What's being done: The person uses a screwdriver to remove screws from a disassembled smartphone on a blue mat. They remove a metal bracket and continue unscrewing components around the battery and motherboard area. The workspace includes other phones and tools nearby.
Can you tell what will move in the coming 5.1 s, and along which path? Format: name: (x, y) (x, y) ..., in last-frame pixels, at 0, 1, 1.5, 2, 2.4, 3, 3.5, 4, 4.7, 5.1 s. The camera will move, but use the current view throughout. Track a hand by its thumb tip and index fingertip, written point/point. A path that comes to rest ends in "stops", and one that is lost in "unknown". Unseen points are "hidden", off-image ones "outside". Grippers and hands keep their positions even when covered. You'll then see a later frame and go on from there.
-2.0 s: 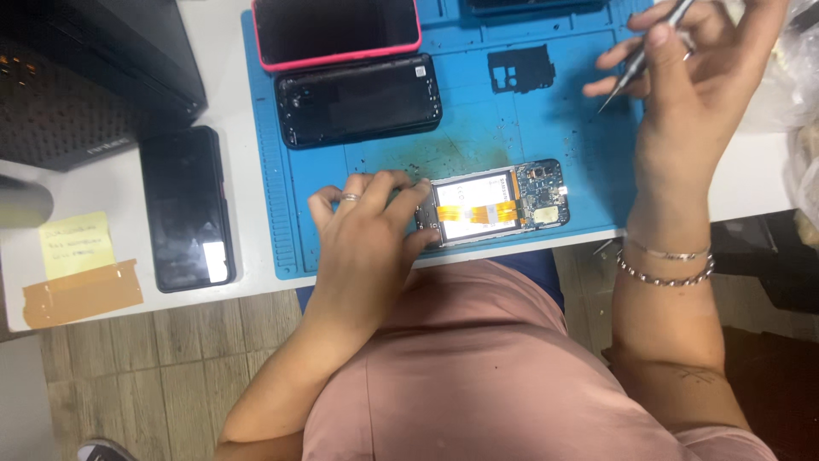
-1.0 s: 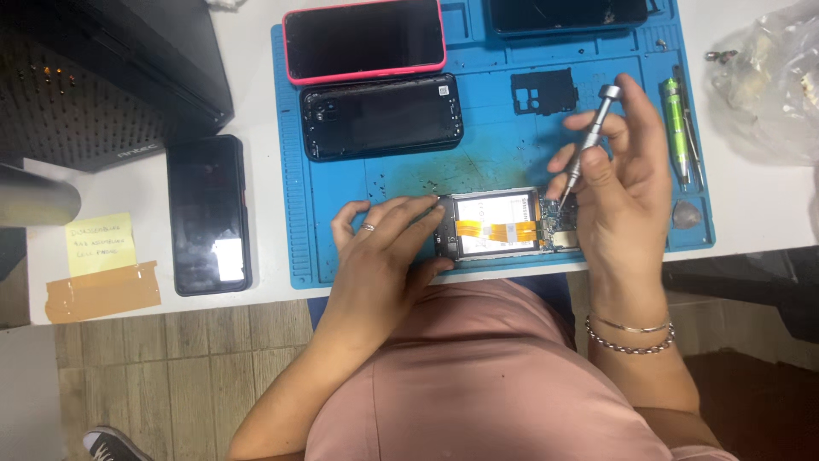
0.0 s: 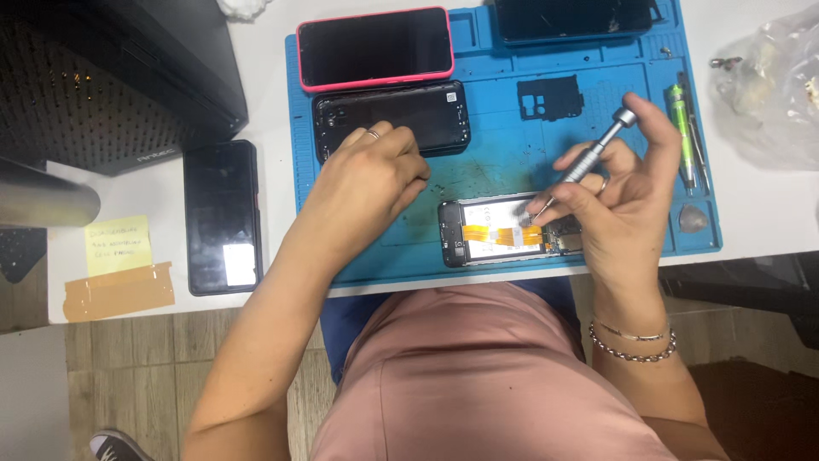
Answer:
silver precision screwdriver: (584, 164) (582, 163) (584, 162) (585, 162) (570, 161) (501, 147) (485, 161) (481, 161) (469, 169) (467, 172)
left hand: (423, 181)/(416, 178) (454, 194)/(446, 195) (463, 193)/(450, 195) (456, 203)/(456, 199) (452, 208)/(444, 213) (442, 210)/(444, 201) (441, 227)/(444, 206) stops
right hand: (554, 181)/(630, 101) (548, 185)/(626, 102) (547, 188)/(626, 103) (550, 186)/(628, 103) (552, 181)/(606, 99) (490, 167)/(541, 90) (473, 185)/(512, 114) (469, 186)/(508, 115) (473, 190)/(488, 126) (461, 191)/(483, 133)

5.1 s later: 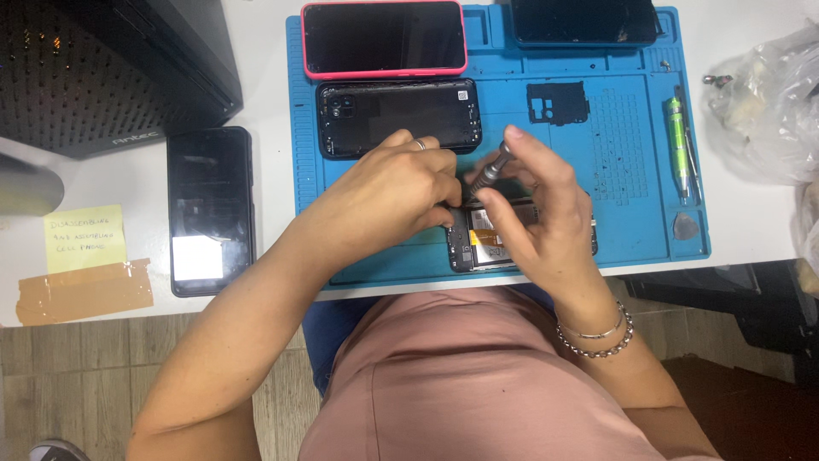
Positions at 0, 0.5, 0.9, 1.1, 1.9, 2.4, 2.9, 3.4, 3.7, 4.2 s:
silver precision screwdriver: (490, 173) (492, 180) (491, 182) (489, 181) (492, 184) (516, 167) (531, 170) stops
left hand: (448, 225)/(447, 207) (447, 225)/(450, 203) (448, 223)/(445, 203) (450, 225)/(446, 207) (436, 184)/(434, 176) (445, 184)/(442, 182) (441, 183)/(440, 184) (450, 226)/(445, 235) stops
right hand: (481, 192)/(513, 134) (493, 195)/(516, 150) (489, 195)/(515, 144) (479, 191)/(518, 143) (483, 195)/(516, 144) (498, 185)/(558, 117) (505, 187)/(580, 129) stops

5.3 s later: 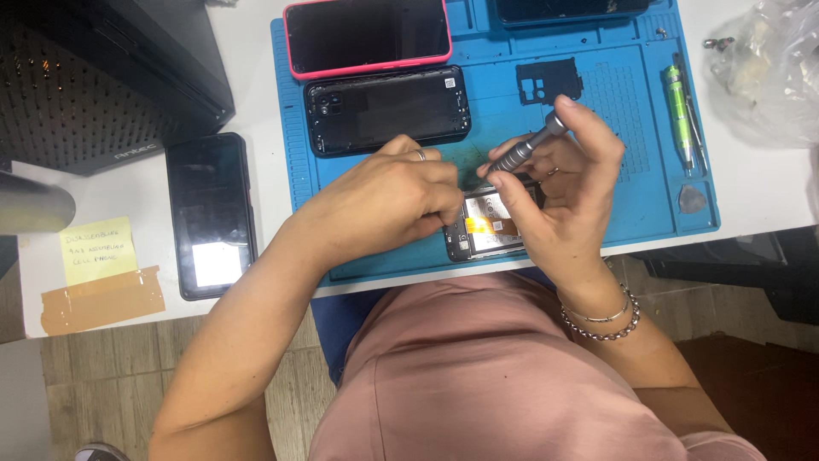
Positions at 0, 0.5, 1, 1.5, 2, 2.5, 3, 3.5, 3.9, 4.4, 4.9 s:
silver precision screwdriver: (517, 154) (517, 154) (517, 154) (518, 155) (520, 156) (521, 156) (522, 156) (521, 155) (520, 155) (520, 156) (480, 183)
left hand: (441, 217)/(437, 224) (441, 221)/(449, 221) (441, 218)/(444, 222) (441, 218)/(438, 224) (441, 213)/(434, 224) (442, 217)/(435, 225) (449, 215)/(444, 214) (449, 222)/(447, 222) (444, 219)/(443, 222) (443, 219)/(444, 221) (438, 208)/(431, 200)
right hand: (492, 175)/(559, 110) (492, 172)/(560, 109) (492, 172)/(561, 109) (493, 173)/(561, 110) (494, 173)/(563, 110) (495, 175)/(565, 112) (494, 175)/(563, 111) (493, 176)/(562, 112) (492, 175)/(561, 111) (493, 176)/(559, 112) (459, 214)/(501, 140)

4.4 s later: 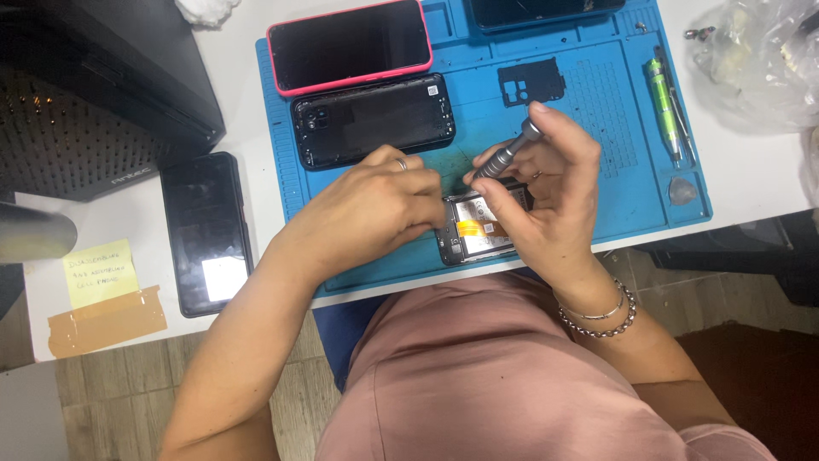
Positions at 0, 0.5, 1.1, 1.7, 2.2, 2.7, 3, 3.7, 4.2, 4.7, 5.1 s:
silver precision screwdriver: (499, 160) (462, 188) (457, 190) (451, 209) (447, 205) (445, 214) (445, 213) (445, 216) (451, 203) (448, 217) (474, 196)
left hand: (432, 224)/(433, 227) (426, 214)/(420, 206) (428, 216)/(423, 205) (429, 217)/(431, 204) (428, 223)/(432, 209) (427, 218)/(425, 205) (427, 215)/(424, 204) (425, 218)/(426, 206) (429, 220)/(424, 205) (429, 215)/(427, 200) (422, 207)/(423, 194)
right hand: (475, 180)/(532, 115) (445, 219)/(479, 145) (443, 219)/(474, 145) (441, 227)/(461, 184) (452, 220)/(465, 178) (448, 225)/(457, 183) (447, 224)/(457, 174) (446, 228)/(454, 182) (442, 217)/(467, 168) (452, 229)/(460, 179) (460, 215)/(510, 143)

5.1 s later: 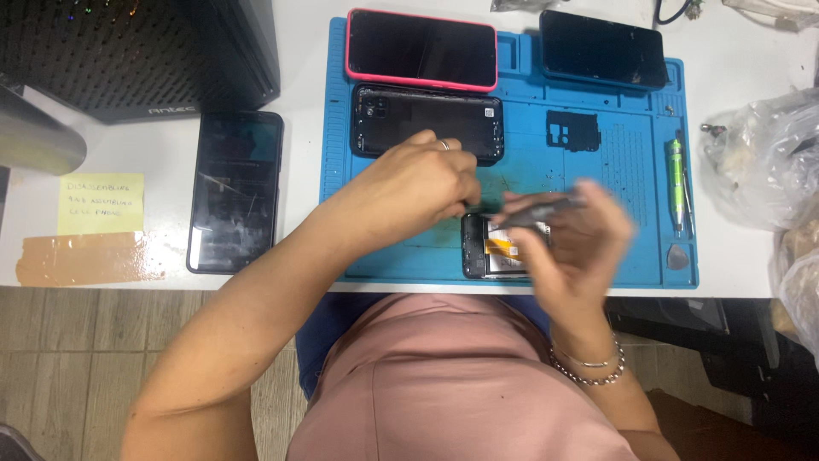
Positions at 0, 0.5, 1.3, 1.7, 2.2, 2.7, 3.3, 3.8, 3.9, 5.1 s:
silver precision screwdriver: (532, 214) (601, 194) (602, 195) (596, 198) stops
left hand: (458, 215)/(462, 203) (466, 176)/(456, 188) (475, 185)/(478, 189) (483, 209)/(478, 210) (493, 229)/(485, 228) (497, 221)/(483, 225) (490, 225)/(480, 229) (490, 231)/(478, 232) (493, 230)/(479, 232) (482, 228)/(468, 238)
right hand: (508, 229)/(587, 174) (571, 203)/(667, 160) (567, 208)/(661, 163) (563, 209)/(656, 166) stops

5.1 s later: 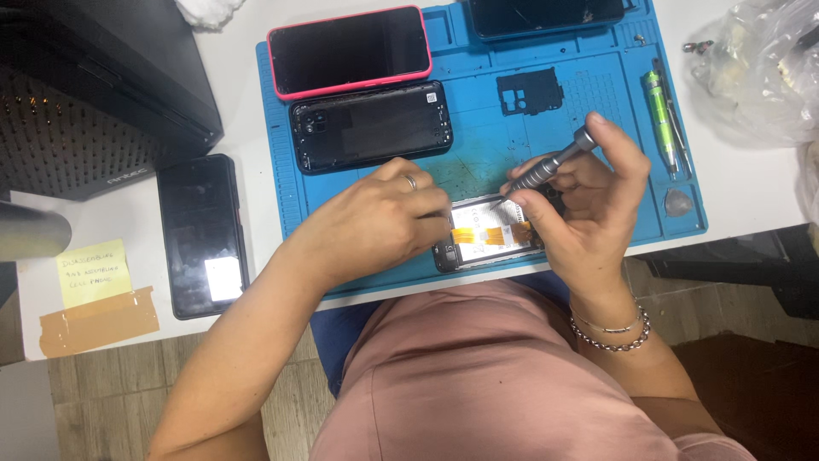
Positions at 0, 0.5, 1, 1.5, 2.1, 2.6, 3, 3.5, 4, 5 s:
silver precision screwdriver: (540, 172) (503, 181) (471, 187) (463, 194) (463, 207) (470, 200) stops
left hand: (439, 222)/(426, 236) (440, 238)/(440, 201) (437, 241)/(437, 212) (435, 241)/(441, 210) (434, 241)/(438, 206) (437, 241)/(438, 210) (437, 241)/(437, 212) (436, 242)/(441, 208) (436, 242)/(439, 209) (437, 239)/(446, 206)
right hand: (512, 189)/(589, 124) (478, 208)/(537, 132) (451, 214)/(495, 138) (458, 214)/(479, 154) (468, 223)/(476, 185) (460, 220)/(489, 171) (456, 220)/(487, 171) (480, 216)/(488, 184) (461, 219)/(484, 175) (468, 220)/(482, 175)

